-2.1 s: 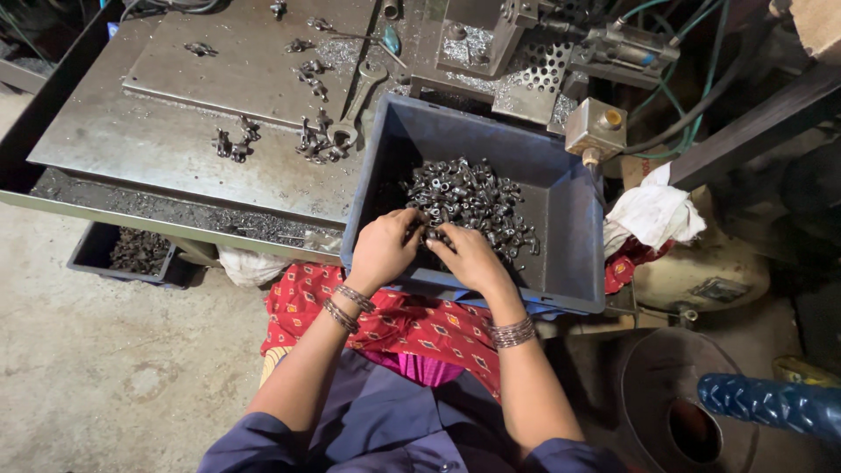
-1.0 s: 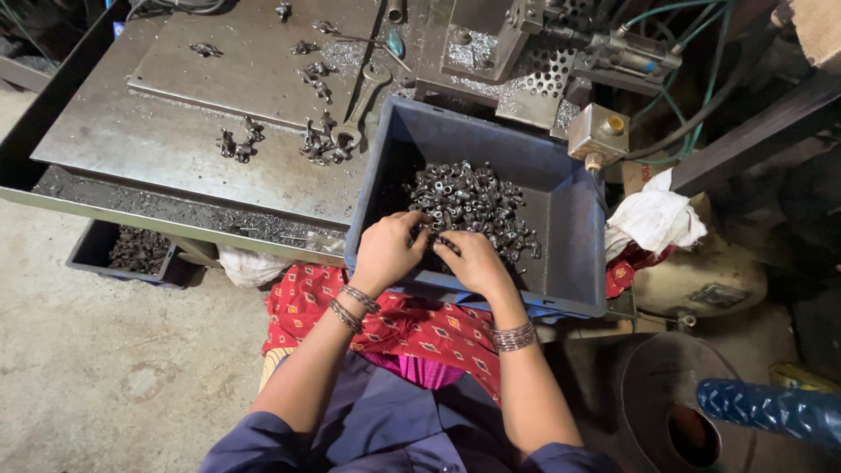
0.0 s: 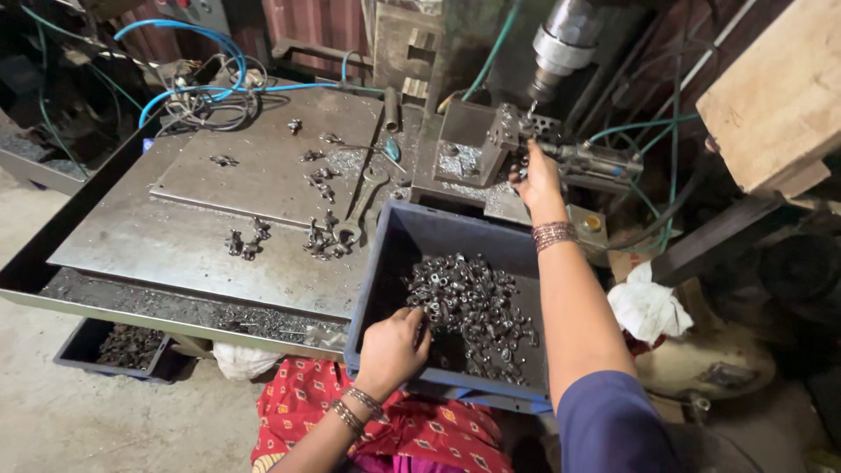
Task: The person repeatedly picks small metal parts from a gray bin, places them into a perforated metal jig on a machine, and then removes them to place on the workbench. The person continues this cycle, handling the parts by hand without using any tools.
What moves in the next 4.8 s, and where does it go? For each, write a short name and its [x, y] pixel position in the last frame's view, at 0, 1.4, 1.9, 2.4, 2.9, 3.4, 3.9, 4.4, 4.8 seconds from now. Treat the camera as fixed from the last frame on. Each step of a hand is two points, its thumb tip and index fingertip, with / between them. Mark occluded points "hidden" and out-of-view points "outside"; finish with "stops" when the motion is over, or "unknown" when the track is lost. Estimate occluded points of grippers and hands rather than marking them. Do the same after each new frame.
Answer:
handful of small metal parts: [326, 239] [326, 239] [326, 239] [326, 239] [326, 239] [326, 239] [326, 237] [333, 266] [324, 259]
small dark metal part: hidden hidden hidden hidden [452, 304] [448, 312] [430, 328] stops
left hand: [428, 329]/[420, 320] [424, 322]/[414, 305] [416, 313]/[407, 285] [420, 310]/[409, 274] [425, 311]/[422, 285] [368, 274]/[359, 259] [353, 251]/[305, 220] [346, 266]/[327, 253] [332, 258]/[314, 243]
right hand: [532, 129]/[524, 142] [564, 181]/[573, 165] [595, 232]/[591, 214] [434, 322]/[433, 297] [446, 314]/[445, 305] [445, 319]/[445, 302] [428, 336]/[428, 317] stops

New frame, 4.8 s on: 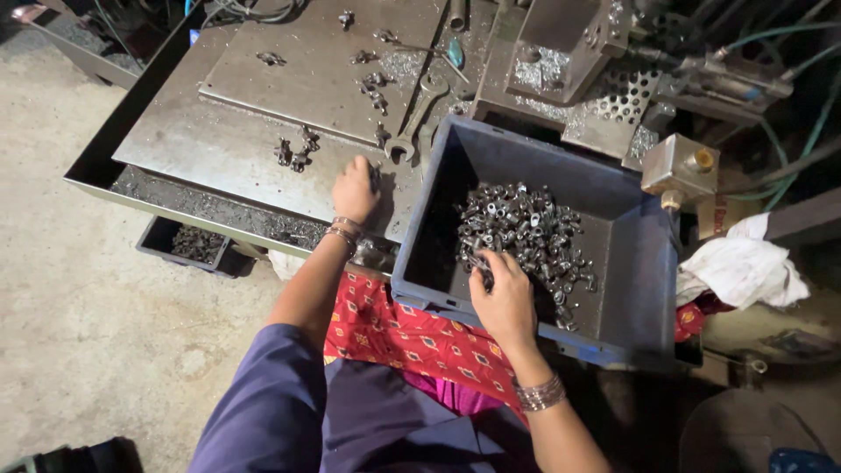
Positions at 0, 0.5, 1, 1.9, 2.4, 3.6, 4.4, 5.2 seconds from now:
handful of small metal parts: [373, 177] [371, 170] [462, 244] [464, 258] [465, 262] hidden hidden hidden
small dark metal part: [482, 264] [483, 262] [499, 248] [499, 255] [508, 251] hidden [637, 69] hidden
left hand: [381, 177]/[364, 159] [361, 139]/[375, 141] [473, 249]/[475, 228] [475, 265]/[467, 227] [465, 274]/[475, 235] [473, 268]/[474, 241] [467, 267]/[469, 240] [467, 262]/[471, 224]
right hand: [477, 269]/[480, 251] [478, 264]/[481, 248] [493, 257]/[500, 245] [493, 262]/[498, 248] [506, 258]/[508, 241] [598, 128]/[609, 137] [640, 64]/[643, 52] [661, 188]/[669, 155]

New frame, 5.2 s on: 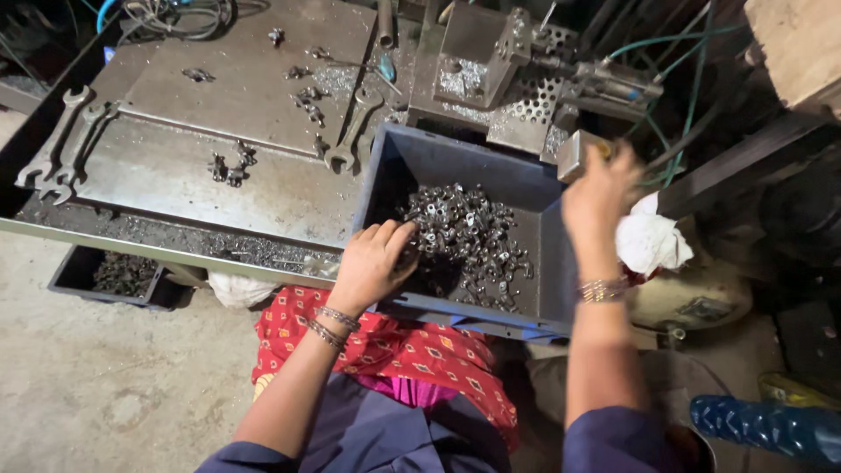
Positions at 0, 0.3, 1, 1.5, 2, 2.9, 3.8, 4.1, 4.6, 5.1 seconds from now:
small metal rocker arm: hidden hidden hidden [438, 240] [440, 232] [431, 244] [429, 248] [432, 246] [430, 245] [533, 101]
left hand: [413, 262]/[413, 225] [418, 267]/[410, 228] [427, 273]/[411, 243] [424, 272]/[408, 244] [422, 269]/[412, 235] [417, 265]/[411, 246] [414, 269]/[417, 246] [414, 269]/[414, 248] [414, 265]/[415, 237] [405, 261]/[408, 242]
right hand: [576, 182]/[579, 153] [421, 246]/[416, 232] [437, 245]/[434, 242] [446, 241]/[440, 229] [439, 246]/[437, 223] [444, 246]/[440, 231] [442, 250]/[437, 233] [444, 249]/[438, 233] [447, 246]/[443, 233] [552, 73]/[537, 83]

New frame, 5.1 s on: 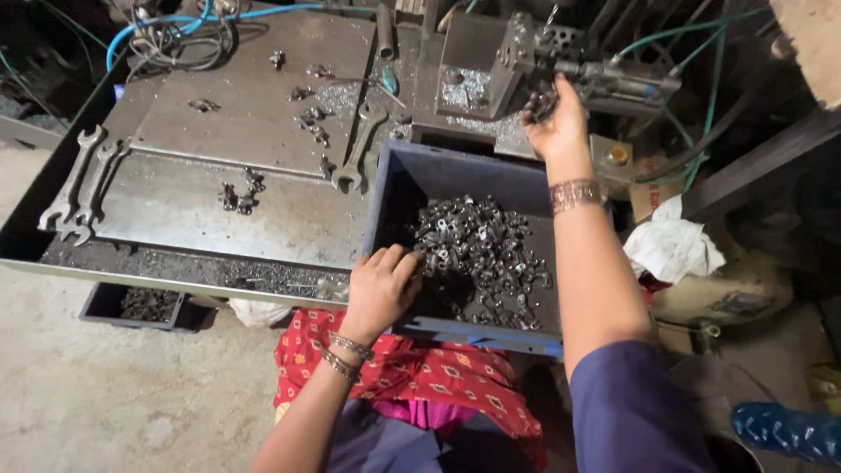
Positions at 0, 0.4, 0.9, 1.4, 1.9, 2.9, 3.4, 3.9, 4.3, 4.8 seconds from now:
small metal rocker arm: [540, 100] [547, 94] [556, 87] [552, 96] [542, 80] hidden hidden hidden hidden hidden
left hand: [418, 276]/[420, 257] [420, 273]/[420, 258] [421, 274]/[420, 259] [419, 275]/[419, 259] [421, 275]/[420, 258] [418, 273]/[416, 254] [415, 266]/[420, 242] [428, 271]/[425, 241] [432, 280]/[428, 263] [430, 290]/[423, 269]
right hand: [558, 70]/[544, 82] [562, 61]/[556, 82] [564, 86]/[563, 69] [562, 82]/[557, 79] [556, 58]/[558, 59] [624, 172]/[616, 153] [558, 207]/[556, 176] [433, 292]/[433, 270] [459, 277]/[457, 262] [456, 281]/[456, 262]

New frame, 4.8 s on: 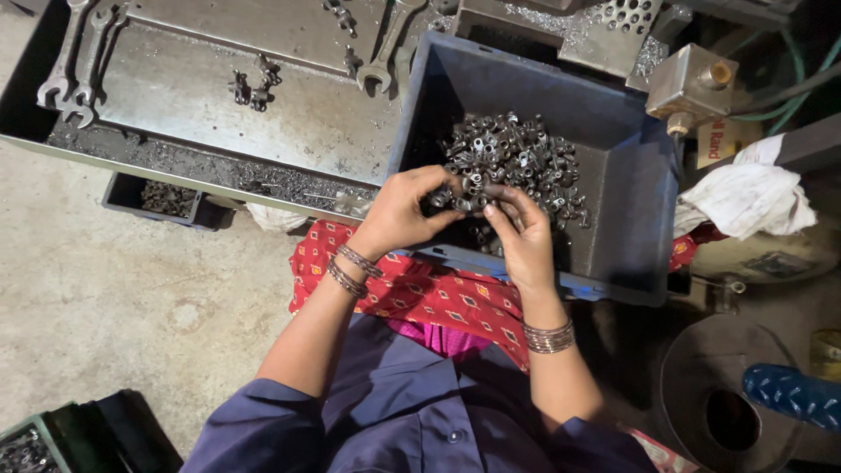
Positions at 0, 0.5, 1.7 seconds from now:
small metal rocker arm: [473, 200] [478, 216] [476, 212]
right hand: [487, 210]/[490, 189] [490, 216]/[494, 208] [482, 220]/[488, 194]

